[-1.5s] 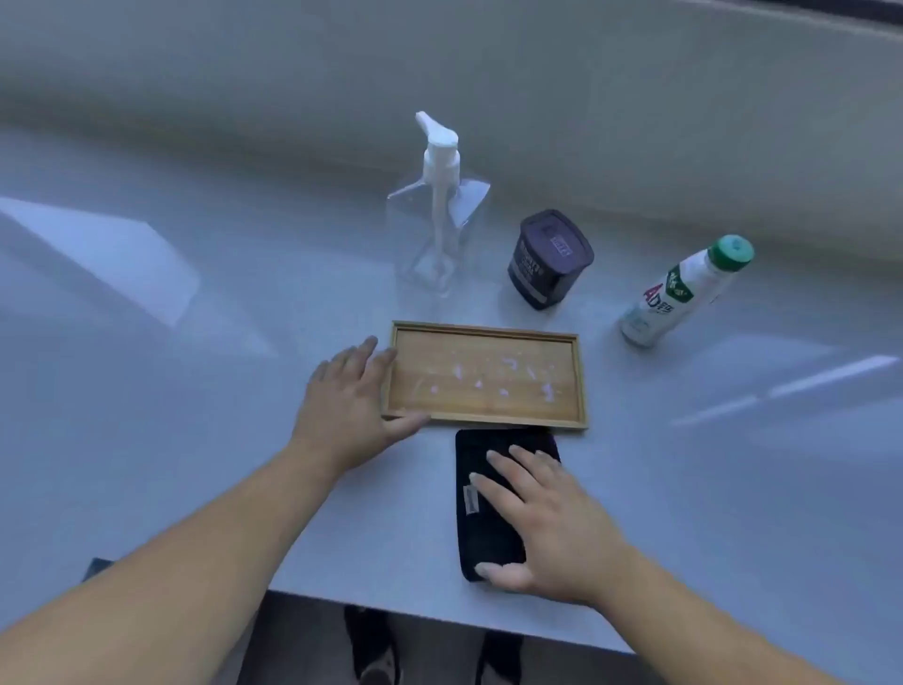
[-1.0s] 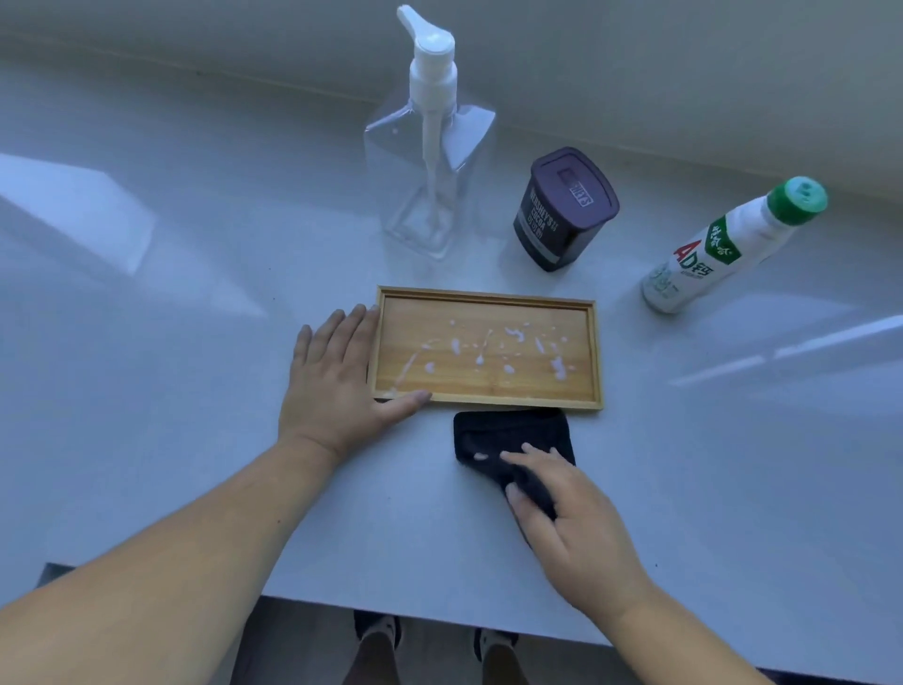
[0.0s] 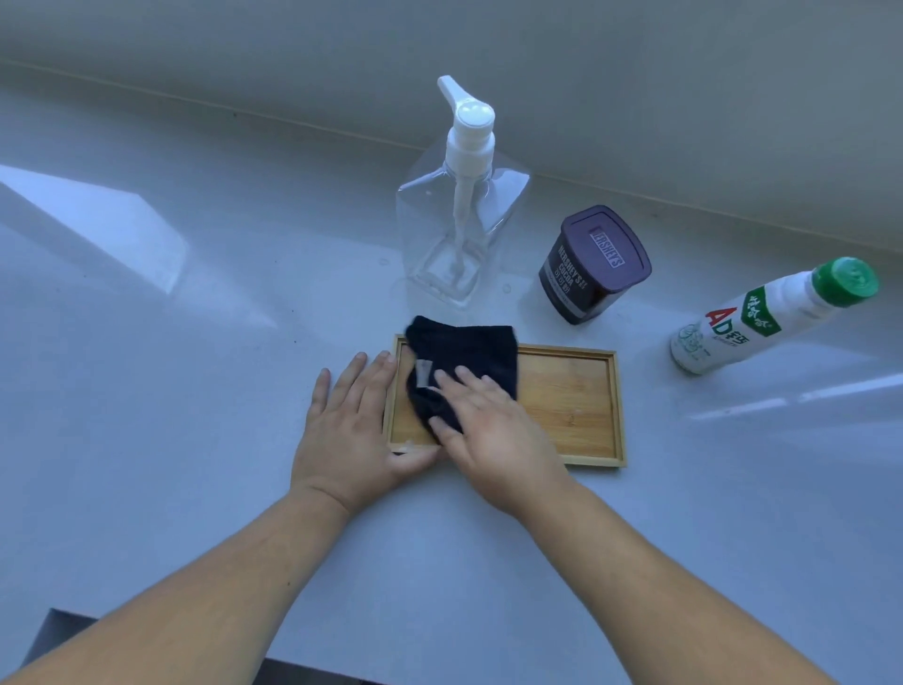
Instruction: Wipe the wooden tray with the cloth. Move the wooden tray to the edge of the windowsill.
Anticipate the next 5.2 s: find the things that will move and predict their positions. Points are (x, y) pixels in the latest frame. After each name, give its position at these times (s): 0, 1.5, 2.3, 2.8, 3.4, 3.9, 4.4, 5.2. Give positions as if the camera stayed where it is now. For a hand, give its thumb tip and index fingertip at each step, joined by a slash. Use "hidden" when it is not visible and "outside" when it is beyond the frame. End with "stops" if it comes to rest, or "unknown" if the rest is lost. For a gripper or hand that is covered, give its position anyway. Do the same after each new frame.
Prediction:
black cloth: (461, 376) (513, 418) (413, 406) (573, 423) (536, 379) (534, 383) (489, 483) (477, 562)
left hand: (433, 437)/(387, 358) (448, 448)/(386, 356) (427, 439)/(391, 355) (449, 455)/(389, 356) (447, 446)/(390, 359) (448, 452)/(388, 360) (442, 443)/(392, 358) (409, 385)/(408, 390)
right hand: (436, 416)/(439, 375) (516, 442)/(537, 469) (394, 402)/(414, 428) (575, 410)/(600, 444) (467, 405)/(478, 370) (495, 431)/(490, 389) (468, 596)/(473, 535) (637, 402)/(613, 411)

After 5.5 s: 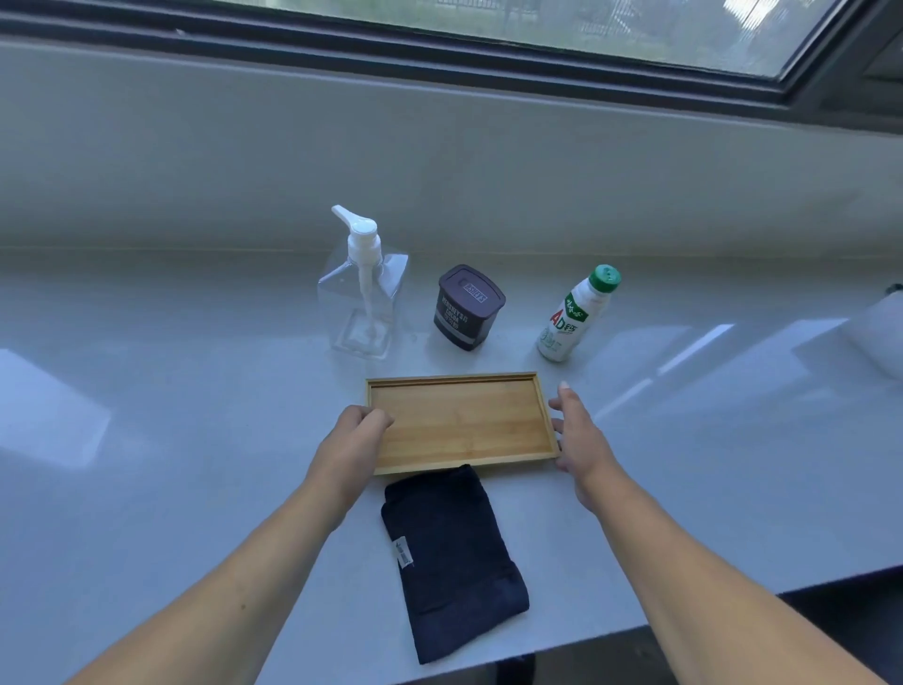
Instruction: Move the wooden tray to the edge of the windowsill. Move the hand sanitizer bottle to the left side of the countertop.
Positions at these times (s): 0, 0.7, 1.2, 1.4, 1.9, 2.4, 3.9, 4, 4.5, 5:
wooden tray: (460, 422) (654, 412) (707, 335) (679, 309) (652, 275) (639, 273) stops
clear pump bottle: (364, 295) (364, 295) (364, 295) (364, 295) (364, 295) (364, 295) (364, 295) (364, 295) (359, 302) (199, 341)
left hand: (384, 417)/(386, 422) (600, 391)/(589, 412) (682, 309)/(662, 332) (660, 283)/(640, 307) (638, 244)/(624, 271) (635, 243)/(609, 261) (375, 318)/(279, 286) (389, 301)/(292, 265) (397, 290)/(316, 248) (229, 330)/(98, 304)
right hand: (560, 384)/(546, 399) (778, 384)/(728, 404) (815, 304)/(765, 330) (780, 272)/(733, 299) (740, 236)/(699, 268) (723, 241)/(698, 256) (425, 346)/(439, 312) (416, 330)/(428, 304) (398, 315)/(392, 316) (260, 348)/(252, 350)

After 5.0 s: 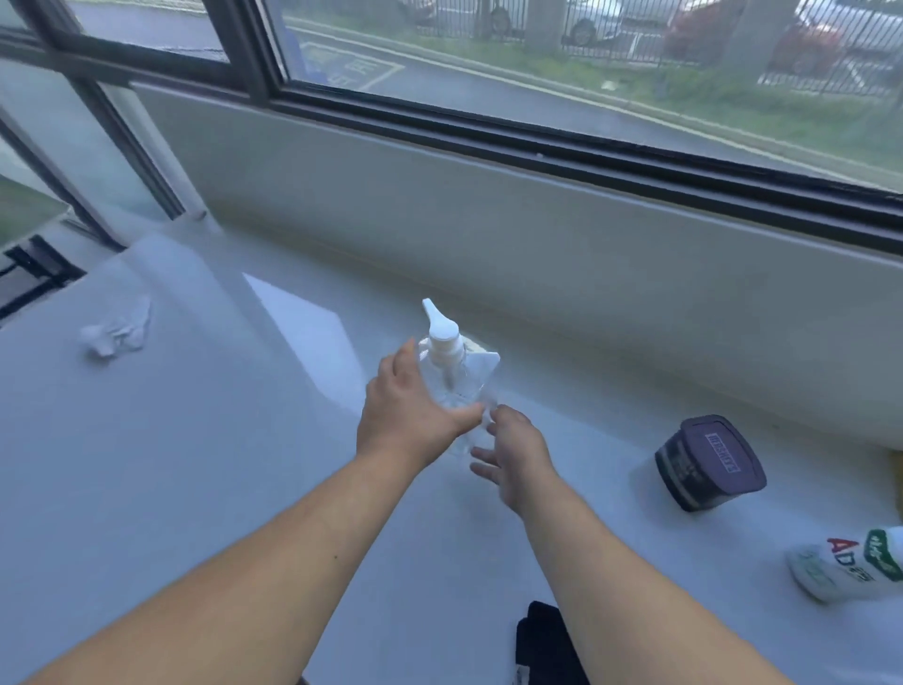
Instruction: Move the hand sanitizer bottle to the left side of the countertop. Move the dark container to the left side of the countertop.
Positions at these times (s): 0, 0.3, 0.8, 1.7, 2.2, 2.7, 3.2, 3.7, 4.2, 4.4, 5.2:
clear pump bottle: (456, 387) (247, 418) outside outside stops
dark cocoa container: (708, 463) (708, 463) (708, 463) (708, 463) (708, 463) (708, 463) (729, 469) (661, 458) (299, 471) (60, 526) outside
left hand: (486, 404)/(415, 341) (232, 452)/(160, 390) outside outside outside (597, 520)/(558, 454) (779, 506)/(740, 414) (690, 491)/(662, 405) (287, 521)/(271, 415) (20, 589)/(2, 473) outside
right hand: (494, 414)/(487, 411) (292, 446)/(289, 441) outside outside outside/(37, 604) (637, 556)/(656, 524) (763, 510)/(759, 499) (704, 500)/(701, 498) (327, 500)/(317, 502) (78, 567)/(55, 569) outside

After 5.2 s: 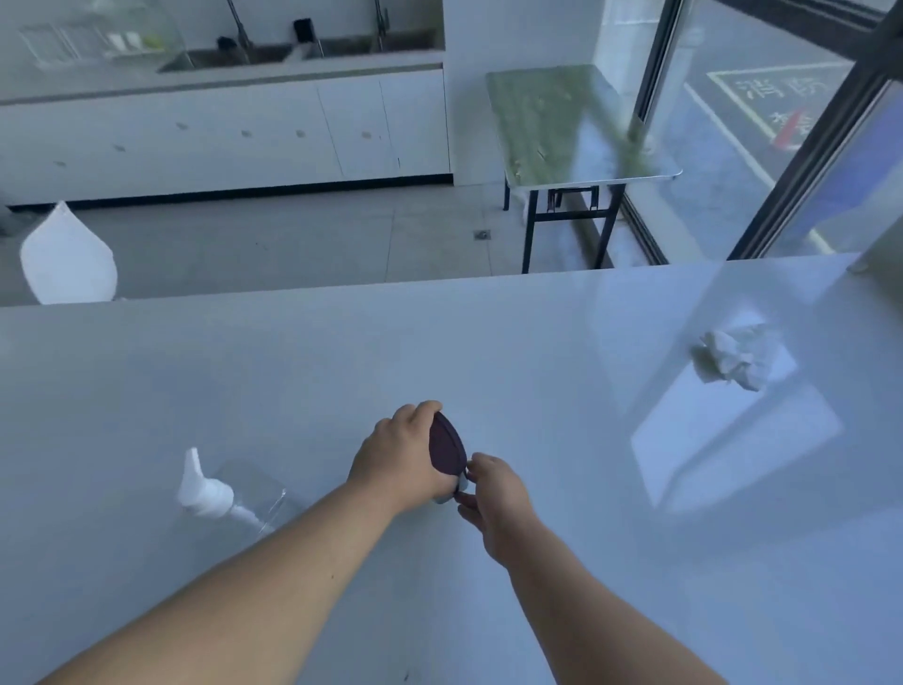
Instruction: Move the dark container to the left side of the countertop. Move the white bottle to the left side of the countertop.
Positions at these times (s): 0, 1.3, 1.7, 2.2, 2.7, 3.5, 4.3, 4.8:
white bottle with green cap: hidden hidden hidden hidden hidden (680, 538) (528, 436) (530, 433)
left hand: (460, 487)/(436, 405) outside unknown

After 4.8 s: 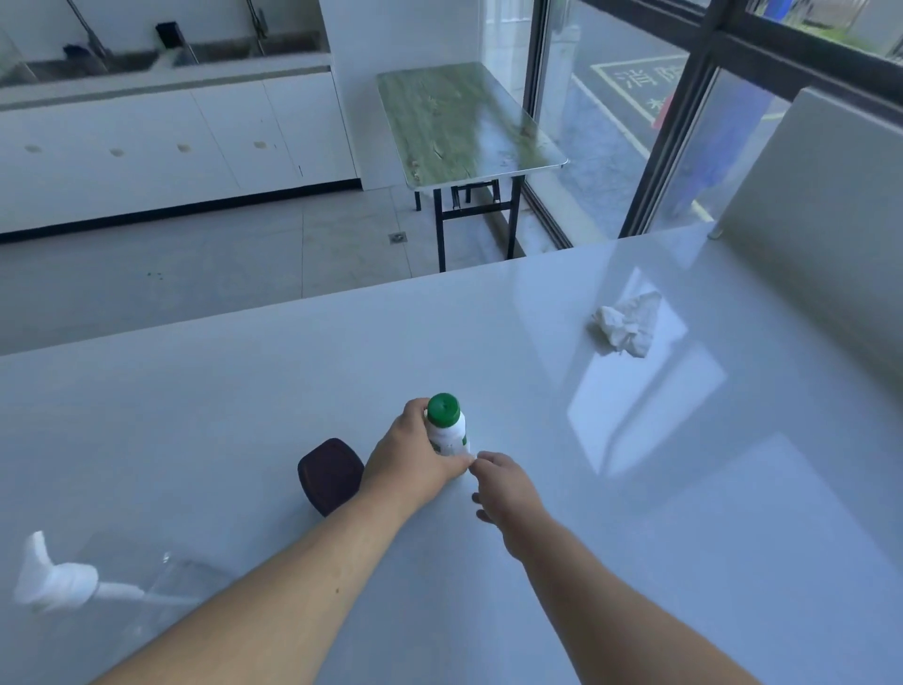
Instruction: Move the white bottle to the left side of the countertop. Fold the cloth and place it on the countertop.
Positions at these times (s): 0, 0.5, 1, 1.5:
left hand: (474, 456)/(439, 411) outside/(498, 598) outside outside
right hand: (476, 474)/(478, 478) outside/(726, 683) outside outside

